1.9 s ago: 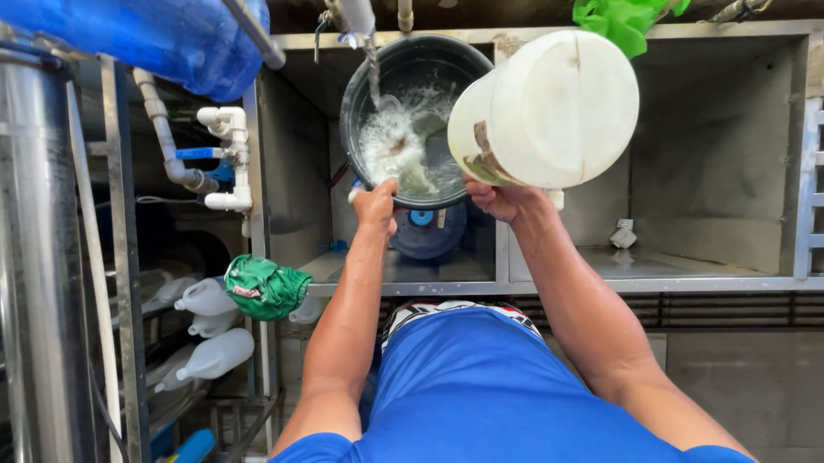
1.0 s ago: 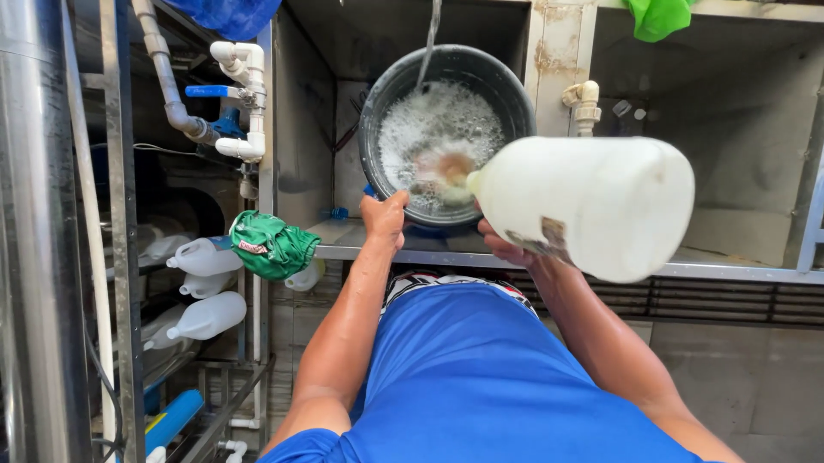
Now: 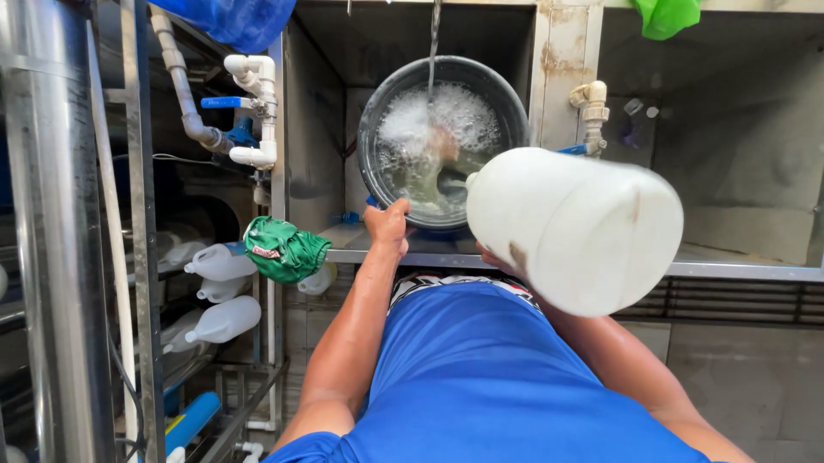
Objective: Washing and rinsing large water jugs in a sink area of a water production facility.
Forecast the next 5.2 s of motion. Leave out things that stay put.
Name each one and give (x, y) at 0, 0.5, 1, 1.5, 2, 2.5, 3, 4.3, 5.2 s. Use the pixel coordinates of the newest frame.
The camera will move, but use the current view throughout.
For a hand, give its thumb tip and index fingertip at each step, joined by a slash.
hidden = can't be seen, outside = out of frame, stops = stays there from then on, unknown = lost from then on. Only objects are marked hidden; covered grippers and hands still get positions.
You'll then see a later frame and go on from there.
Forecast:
dark gray plastic basin: (443, 144) (444, 145) (442, 142) (432, 134) (433, 134) (398, 121) (424, 159) (420, 146) (415, 144)
white plastic gallon jug with green label: (573, 228) (566, 207) (585, 208) (631, 220) (566, 176) (434, 181) (422, 98) (426, 53) (425, 49)
blue plastic valve fitting: (372, 202) (375, 205) (373, 200) (368, 195) (366, 195) (363, 192) (358, 194) (350, 184) (347, 185)
left hand: (408, 203)/(401, 198) (409, 203)/(403, 202) (408, 201)/(402, 192) (402, 194)/(396, 189) (400, 194)/(394, 187) (401, 193)/(394, 202) (391, 196)/(387, 188) (384, 188)/(381, 178) (380, 187)/(376, 176)
right hand: (515, 206)/(500, 224) (511, 198)/(486, 218) (512, 201)/(503, 218) (535, 179)/(479, 185) (507, 182)/(479, 197) (476, 104)/(478, 98) (462, 46)/(470, 21) (472, 14)/outside (474, 12)/outside

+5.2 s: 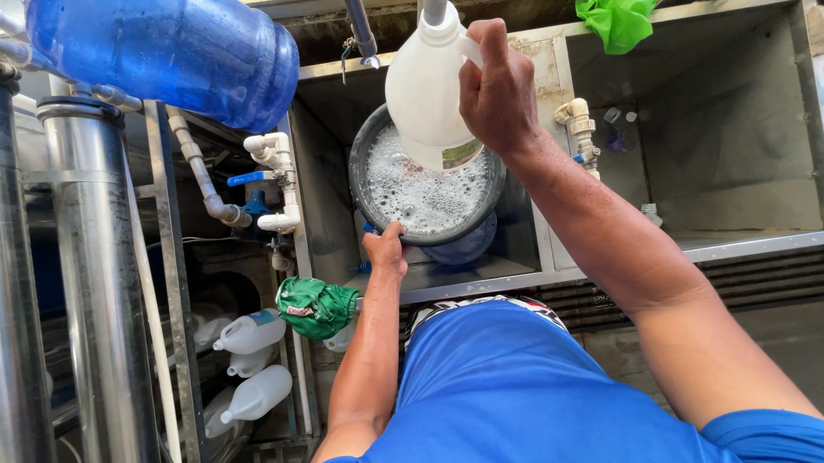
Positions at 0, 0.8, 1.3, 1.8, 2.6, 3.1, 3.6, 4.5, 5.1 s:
dark gray plastic basin: (426, 180) (423, 173) (424, 168) (415, 149) (425, 145) (420, 158) (440, 162) (481, 100) (518, 34)
white plastic gallon jug with green label: (435, 93) (460, 136) (490, 117) (453, 204) (439, 189) (497, 166) (566, 143) (653, 99) (613, 76)
blue plastic valve fitting: (369, 229) (373, 230) (374, 225) (374, 227) (373, 234) (382, 229) (387, 225) (411, 162) (444, 90)
left hand: (401, 225)/(395, 216) (404, 224)/(398, 218) (407, 222)/(401, 218) (397, 222)/(401, 213) (396, 225)/(394, 216) (412, 227)/(404, 217) (419, 223)/(414, 218) (445, 163)/(439, 154) (475, 97)/(471, 88)
right hand: (472, 55)/(472, 38) (494, 89)/(493, 81) (564, 86)/(563, 77) (498, 145)/(483, 141) (449, 211)/(432, 217) (462, 216)/(463, 227) (491, 197)/(493, 212) (549, 148)/(541, 155) (547, 118)/(554, 130)

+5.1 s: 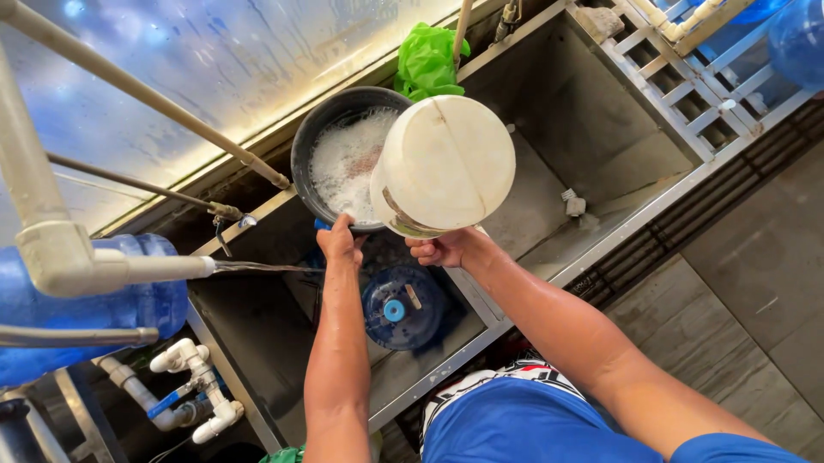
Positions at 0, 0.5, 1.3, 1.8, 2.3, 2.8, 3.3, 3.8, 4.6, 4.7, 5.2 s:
dark gray plastic basin: (357, 158) (358, 130) (379, 128) stops
white plastic gallon jug with green label: (442, 167) (433, 148) (366, 267) (317, 272) (375, 345) (520, 323) (574, 303) (573, 301) (547, 287) (544, 284) (528, 289)
blue plastic valve fitting: (322, 225) (329, 196) (294, 261) (252, 330) (278, 342) (309, 291) (260, 267) (232, 250) (304, 265) (316, 273) (322, 291)
left hand: (351, 217)/(346, 210) (357, 185)/(356, 181) (282, 241)/(294, 246) (241, 308)/(255, 303) (279, 329)/(279, 323) (306, 273)/(295, 262) (222, 251)/(246, 244) (216, 237)/(223, 226) (293, 228)/(301, 240) (310, 243)/(313, 245) (323, 272)/(318, 261)
right hand: (410, 222)/(420, 230) (397, 208)/(406, 211) (363, 214)/(357, 204) (274, 271)/(255, 272) (341, 318)/(324, 303) (518, 314)/(497, 301) (597, 294)/(591, 283) (592, 277)/(592, 270) (577, 269)/(573, 260) stops

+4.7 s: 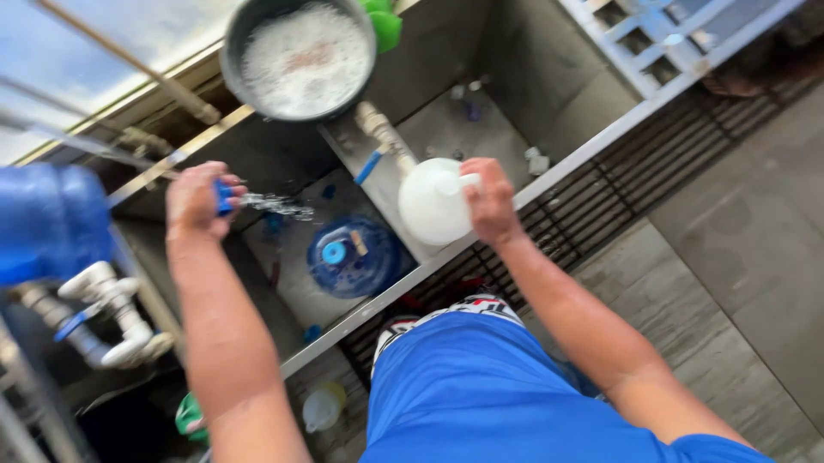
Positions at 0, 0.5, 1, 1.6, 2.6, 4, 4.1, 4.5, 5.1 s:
white plastic gallon jug with green label: (438, 201) (426, 208) (408, 214) (408, 214) (408, 214) (419, 208) (439, 203) (416, 235) outside
blue plastic valve fitting: (221, 197) (236, 220) (180, 204) (183, 154) (71, 126) (63, 125) stops
left hand: (212, 166)/(216, 168) (235, 201)/(231, 191) (192, 189)/(171, 184) outside outside (402, 238)/(385, 168) (434, 228)/(418, 161) (434, 250)/(410, 217) outside
right hand: (469, 182)/(466, 172) (469, 184)/(473, 179) (438, 204)/(429, 159) (184, 185)/(206, 157) (26, 153)/(10, 122) (462, 191)/(462, 173) (456, 205)/(455, 178) (427, 216)/(412, 203) (265, 404)/(251, 400)

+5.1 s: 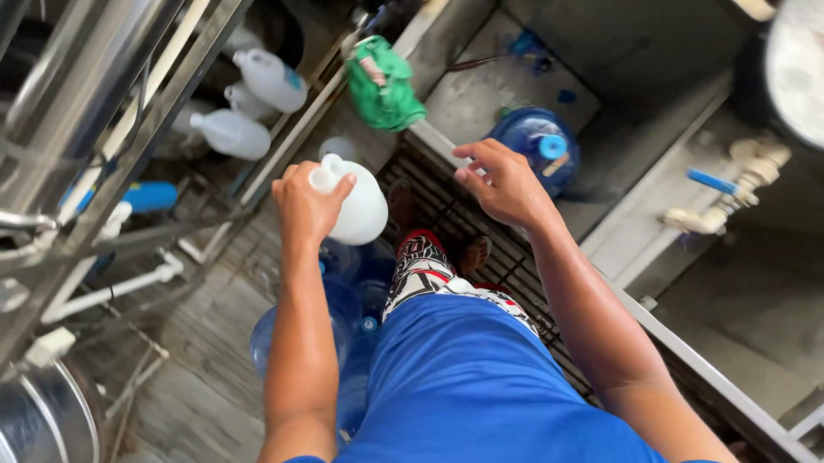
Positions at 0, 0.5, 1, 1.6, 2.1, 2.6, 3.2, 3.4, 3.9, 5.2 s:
white plastic gallon jug with green label: (348, 202) (342, 135) (347, 110) (356, 90) hidden hidden hidden hidden hidden hidden
large blue water jug with cap: (534, 150) (534, 150) (534, 150) (534, 150) (540, 156) (506, 154) (522, 135) (526, 121) (579, 90) (553, 73)
reddish-brown sponge: outside outside outside outside outside outside outside outside (681, 31) (688, 141)
left hand: (360, 182)/(333, 173) (345, 141)/(328, 136) (346, 122)/(345, 116) (373, 152)/(377, 146) (580, 159)/(575, 142) (567, 150)/(544, 145) (528, 131)/(511, 119) (530, 128)/(516, 126) (574, 126)/(558, 128) (590, 163)/(594, 171)
right hand: (460, 174)/(456, 155) (349, 148)/(350, 145) (373, 165)/(375, 158) (418, 163)/(418, 162) (572, 220)/(575, 218) (768, 163)/(766, 160) outside outside (675, 44)/(688, 5) (679, 143)/(675, 125)

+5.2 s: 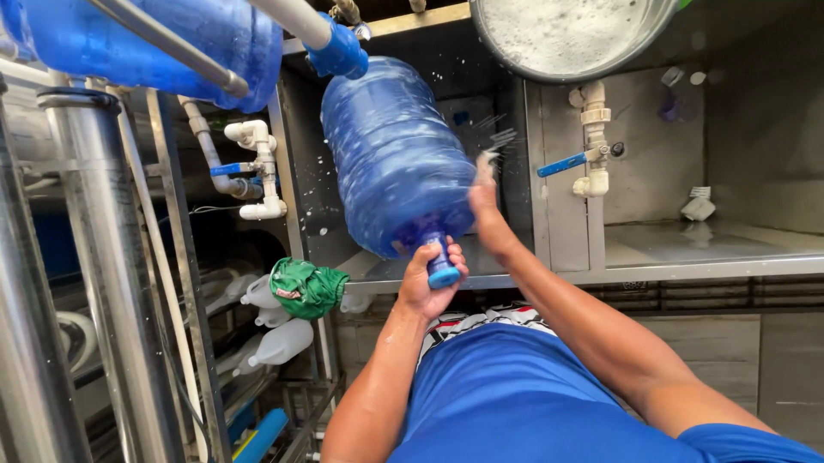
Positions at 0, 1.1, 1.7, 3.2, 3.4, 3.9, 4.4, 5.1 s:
large blue water jug with cap: (397, 157) (394, 164) (404, 168) (388, 165) (372, 146) (387, 152) (393, 191) (394, 248)
reddish-brown sponge: (485, 167) (500, 194) (524, 39) (445, 168) (367, 160) (343, 181) (317, 203) (396, 138)
left hand: (435, 246)/(449, 241) (451, 255)/(456, 256) (398, 244)/(380, 246) (373, 293)/(372, 291) (378, 271)/(376, 278) (364, 262)/(382, 265) (349, 292)/(324, 276) (344, 338)/(326, 332)
right hand: (477, 180)/(475, 155) (493, 181)/(471, 190) (540, 16)/(522, 9) (459, 146)/(432, 146) (410, 175)/(421, 145) (438, 191)/(404, 189) (329, 215)/(328, 186) (405, 158)/(405, 125)

